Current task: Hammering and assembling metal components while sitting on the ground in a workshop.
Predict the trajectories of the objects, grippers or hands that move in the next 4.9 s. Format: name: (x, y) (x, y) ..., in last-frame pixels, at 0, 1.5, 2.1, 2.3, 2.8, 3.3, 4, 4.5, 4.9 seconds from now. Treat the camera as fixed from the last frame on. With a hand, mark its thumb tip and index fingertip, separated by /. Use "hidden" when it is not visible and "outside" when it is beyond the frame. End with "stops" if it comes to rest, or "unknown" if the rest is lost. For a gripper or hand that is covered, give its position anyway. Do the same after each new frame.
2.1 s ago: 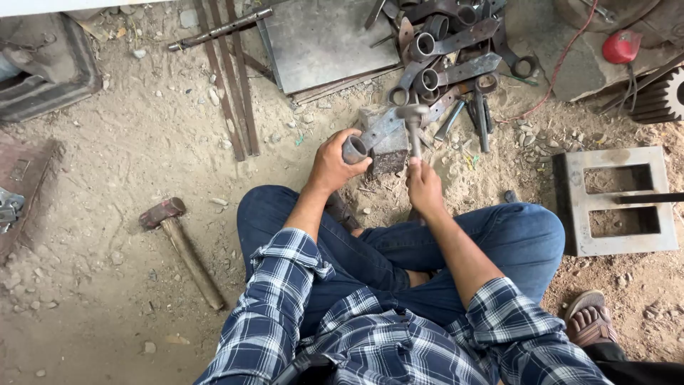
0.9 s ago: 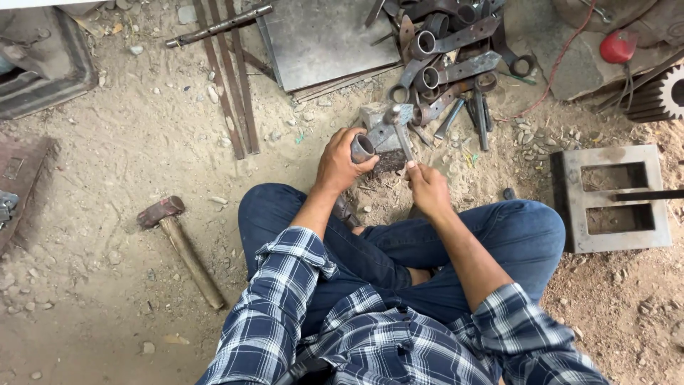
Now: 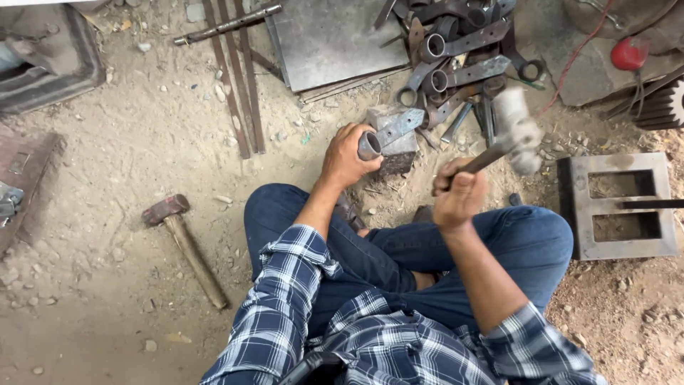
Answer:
ball-peen hammer with metal handle: (491, 154) (446, 140) (440, 147) (538, 180) (429, 154) (422, 170) (415, 173) stops
left hand: (380, 159)/(371, 133) (377, 159)/(370, 135) (377, 159)/(372, 138) (377, 161)/(372, 138) (379, 157)/(367, 138) (364, 143)/(364, 148) (364, 143)/(359, 142) (364, 139)/(362, 132) (381, 155)/(365, 134)
right hand: (459, 168)/(441, 168) (440, 164)/(430, 178) (432, 169)/(427, 186) (486, 174)/(470, 168) (420, 180)/(425, 192) (418, 192)/(420, 203) (414, 192)/(411, 202) stops

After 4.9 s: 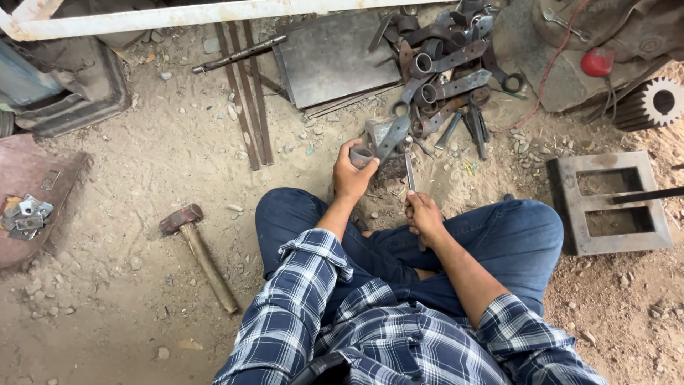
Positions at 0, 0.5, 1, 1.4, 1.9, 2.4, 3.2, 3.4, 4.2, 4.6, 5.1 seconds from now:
ball-peen hammer with metal handle: (410, 175) (409, 172) (499, 153) (479, 110) (416, 161) (475, 141) (433, 162) (416, 169) (488, 128) (421, 162) (591, 219)
left hand: (376, 161)/(360, 142) (371, 165)/(361, 143) (366, 167)/(360, 144) (362, 167)/(357, 144) (365, 168)/(356, 146) (373, 166)/(364, 144) stops
right hand: (410, 192)/(407, 204) (413, 193)/(407, 207) (474, 164)/(454, 168) (468, 146)/(453, 162) (414, 179)/(416, 194) (462, 173)/(449, 184) (426, 187)/(427, 203) (415, 193)/(417, 209) (490, 172)/(475, 187) (423, 188)/(416, 199) (541, 205)/(503, 170)

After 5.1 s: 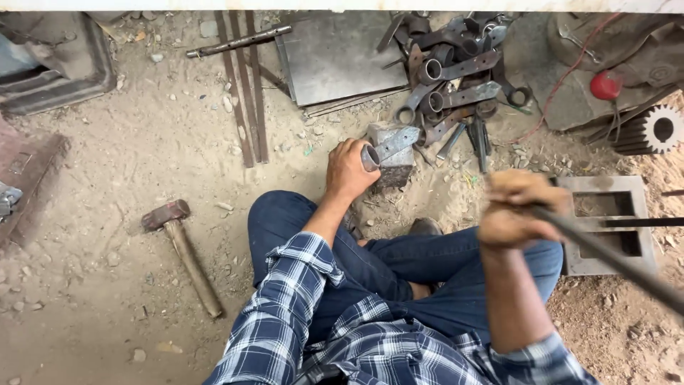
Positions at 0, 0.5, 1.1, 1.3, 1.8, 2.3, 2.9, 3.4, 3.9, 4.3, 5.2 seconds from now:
ball-peen hammer with metal handle: (609, 257) (579, 164) (501, 141) (617, 236) (426, 172) (422, 182) (421, 180) (621, 239) (464, 156) (581, 234) (424, 168)
left hand: (376, 169)/(368, 145) (378, 171)/(368, 148) (379, 171)/(368, 148) (379, 172)/(367, 147) (377, 169)/(366, 148) (359, 149)/(355, 154) (385, 163)/(365, 143) (380, 168)/(369, 141) (377, 167)/(369, 142) stops
right hand: (558, 238)/(519, 196) (518, 197)/(499, 208) (491, 182)/(469, 195) (571, 223)/(530, 199) (429, 203)/(430, 220) (421, 204)/(418, 222) (421, 203)/(417, 217) (603, 248)/(552, 224) (467, 195)/(451, 208) (510, 215)/(484, 200) (427, 201)/(425, 216)

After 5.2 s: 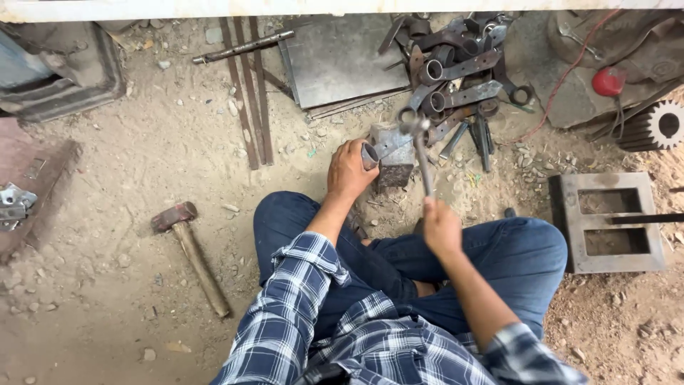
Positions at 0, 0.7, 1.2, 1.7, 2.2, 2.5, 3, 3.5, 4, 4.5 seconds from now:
bent metal bracket with ring end: (387, 144) (387, 142) (392, 145) (379, 140) (377, 152) (380, 138) (382, 148) (381, 155) (376, 156) (384, 157)
ball-peen hammer with metal handle: (423, 166) (428, 171) (604, 222) (442, 171) (417, 178) (414, 177) (413, 174) (414, 177) (417, 174) (415, 171)
left hand: (374, 165)/(365, 142) (375, 165)/(365, 139) (378, 168)/(367, 141) (372, 157)/(357, 135) (355, 145)/(353, 144) (347, 141)/(353, 143) (366, 147)/(352, 138) (364, 152)/(361, 156) (362, 161)/(364, 165) (389, 175)/(385, 180)
right hand: (427, 198)/(425, 213) (426, 201)/(426, 209) (550, 204)/(527, 192) (441, 198)/(447, 211) (424, 205)/(433, 212) (421, 204)/(431, 213) (419, 204)/(427, 210) (413, 205)/(423, 215) (417, 199)/(416, 210) (423, 195)/(417, 210)

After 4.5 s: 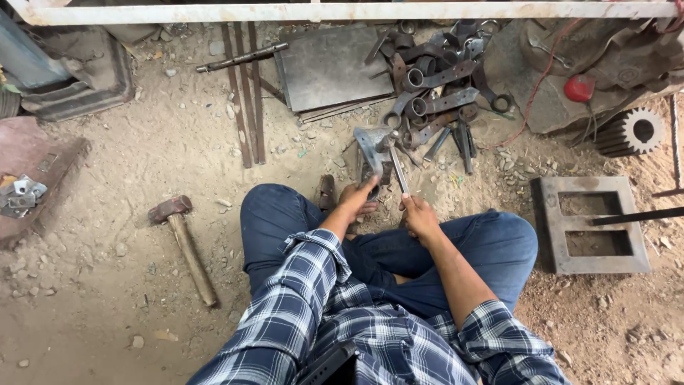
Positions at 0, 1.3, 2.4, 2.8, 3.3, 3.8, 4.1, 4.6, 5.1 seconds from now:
bent metal bracket with ring end: (371, 160) (374, 172) (377, 172) (377, 174) (381, 170) stops
ball-peen hammer with metal handle: (399, 172) (403, 175) (504, 173) (399, 182) (561, 245) (570, 203) (413, 174) (552, 225) (563, 183)
left hand: (375, 177)/(373, 183) (379, 185)/(381, 186) (378, 185)/(375, 193) (381, 187)/(368, 188) (382, 186)/(378, 196) stops
right hand: (406, 194)/(401, 209) (410, 194)/(405, 208) (466, 204)/(462, 208) (407, 200)/(408, 216) (507, 226)/(467, 202) (538, 211)/(486, 192) (413, 196)/(413, 219) (495, 209)/(457, 199) (491, 183)/(464, 187)

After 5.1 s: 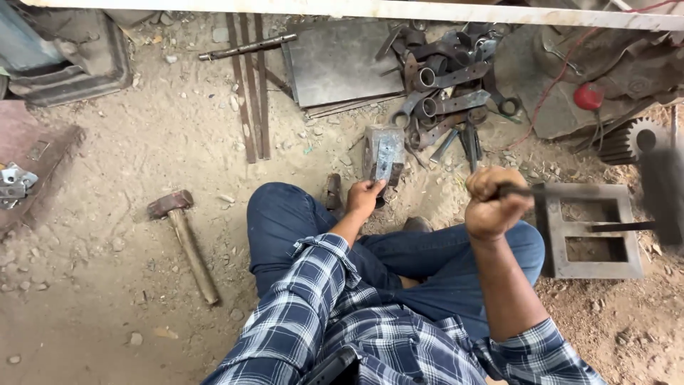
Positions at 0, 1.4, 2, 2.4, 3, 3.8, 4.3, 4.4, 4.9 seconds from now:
bent metal bracket with ring end: (384, 166) (377, 160) (378, 165) (374, 173) (375, 184) (377, 170) (378, 168) (381, 168) (387, 164)
ball-peen hammer with metal handle: (588, 195) (413, 182) (413, 183) (413, 181) stops
left hand: (385, 181)/(380, 191) (363, 156)/(376, 168) (360, 156)/(378, 172) (368, 163)/(373, 177) (370, 163)/(374, 172) (389, 183)/(380, 167) (391, 185)/(385, 170) (392, 186)/(389, 170) (390, 176)/(397, 168)
right hand: (513, 190)/(482, 192) (420, 205)/(428, 224) (418, 209)/(428, 220) (421, 206)/(427, 220) stops

